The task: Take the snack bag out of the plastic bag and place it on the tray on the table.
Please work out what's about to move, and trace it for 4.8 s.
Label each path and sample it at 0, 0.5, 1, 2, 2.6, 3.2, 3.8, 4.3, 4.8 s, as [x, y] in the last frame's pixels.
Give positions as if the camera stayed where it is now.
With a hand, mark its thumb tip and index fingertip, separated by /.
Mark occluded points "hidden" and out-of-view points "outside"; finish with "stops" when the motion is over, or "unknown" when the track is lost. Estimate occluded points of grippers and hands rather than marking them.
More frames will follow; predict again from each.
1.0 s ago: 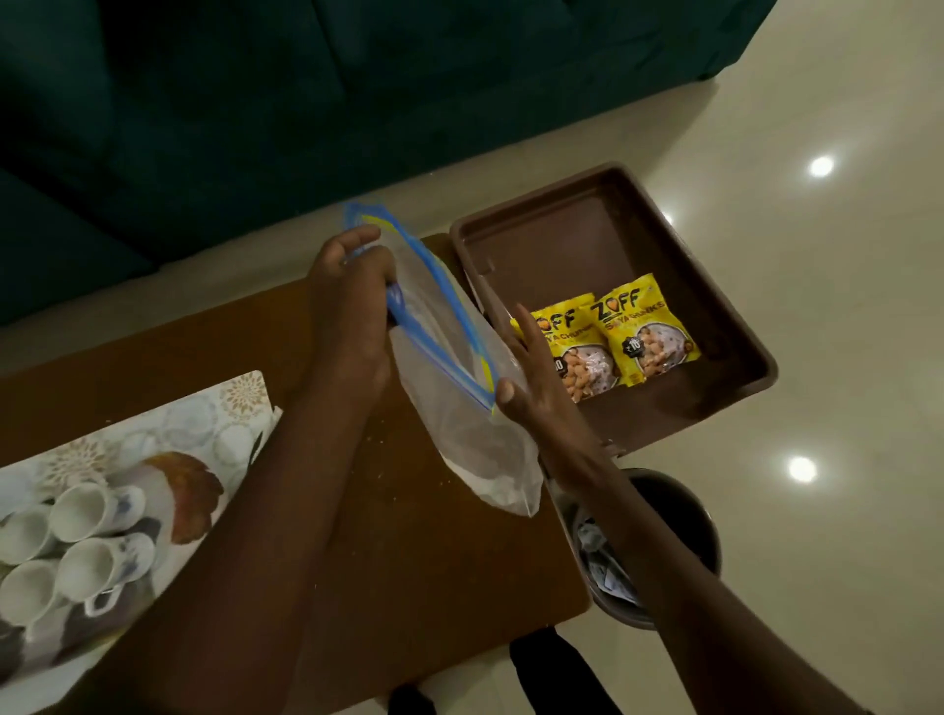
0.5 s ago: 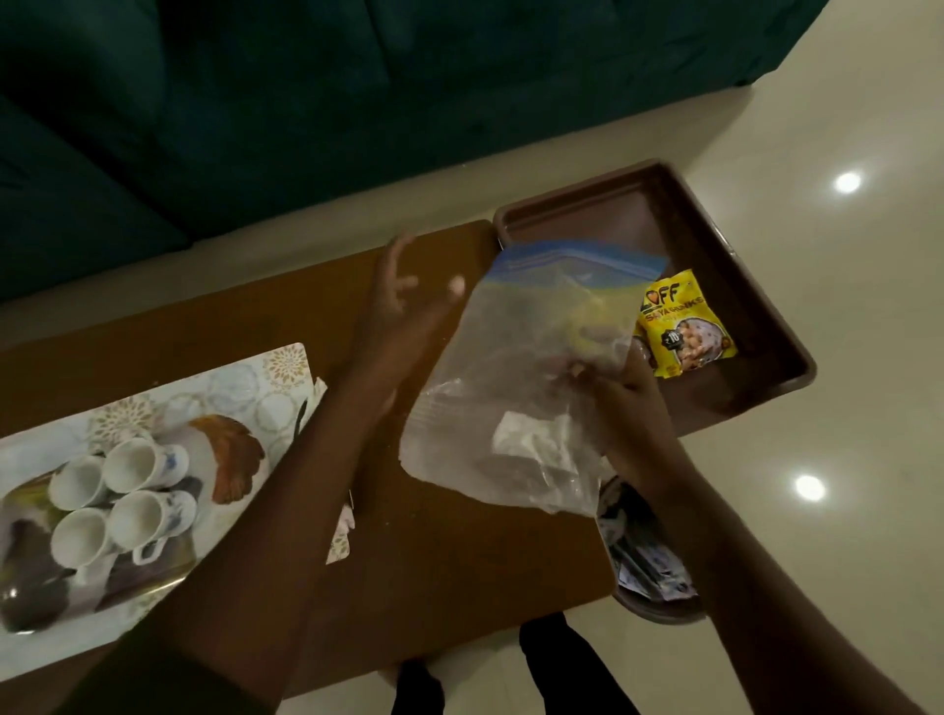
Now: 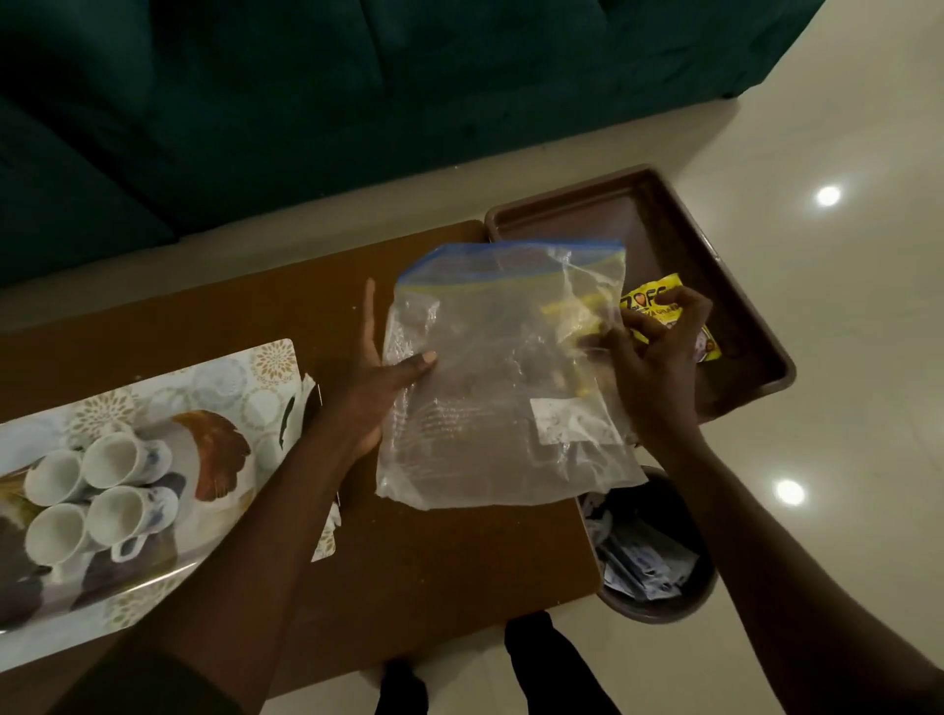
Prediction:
clear zip-top plastic bag with blue seal: [506, 376] [494, 375] [519, 389] [677, 516] [628, 528] stops
yellow Zoff soya chunks packet: [587, 339] [587, 339] [587, 339] [587, 339] [587, 339] [587, 339] [598, 332] [604, 335] [512, 305]
yellow Zoff soya chunks packet: [667, 320] [667, 320] [667, 320] [667, 320] [667, 320] [667, 320] [672, 331] [681, 331] [624, 295]
left hand: [437, 360]/[380, 281] [429, 387]/[428, 356] [478, 399]/[473, 389] [693, 516]/[696, 503] [674, 474]/[676, 473] [611, 347]/[609, 333] [617, 329]/[548, 323] [605, 341]/[579, 324] [500, 306]/[463, 278]
right hand: [609, 322]/[641, 302] [563, 391]/[570, 330] [579, 357]/[591, 350] [721, 535]/[735, 496] [706, 516]/[725, 500] [759, 329]/[749, 309] [661, 337]/[695, 304] [685, 313]/[684, 305] [631, 274]/[631, 270]

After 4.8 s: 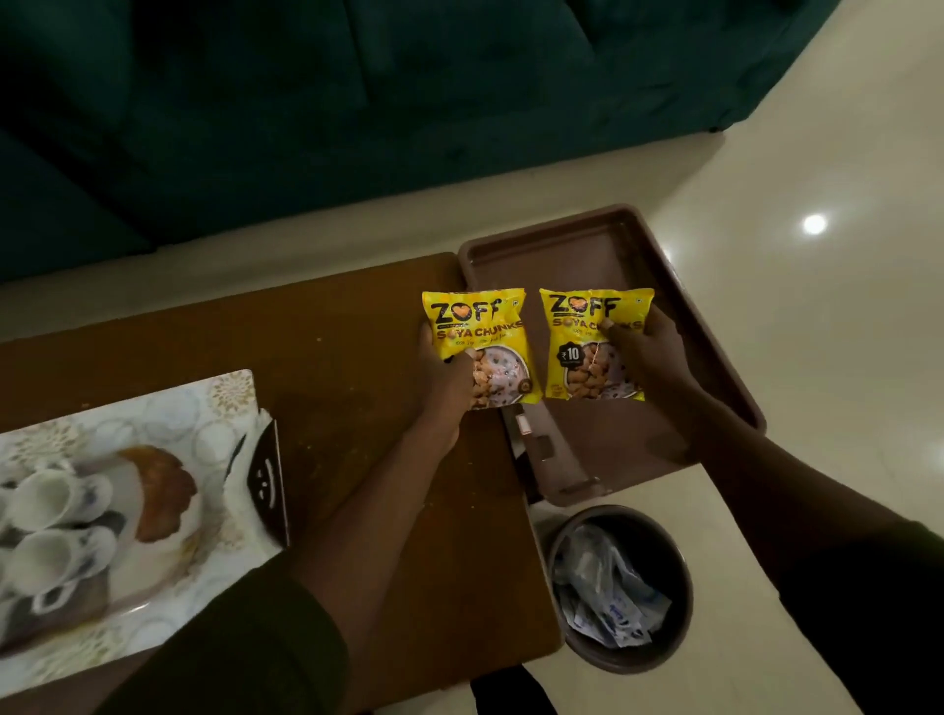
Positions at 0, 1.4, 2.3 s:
yellow Zoff soya chunks packet: [481, 348] outside outside
yellow Zoff soya chunks packet: [594, 343] [150, 492] [161, 503]
left hand: [467, 349]/[432, 318] outside outside
right hand: [603, 323]/[603, 318] [151, 463]/[185, 433] [160, 469]/[205, 430]

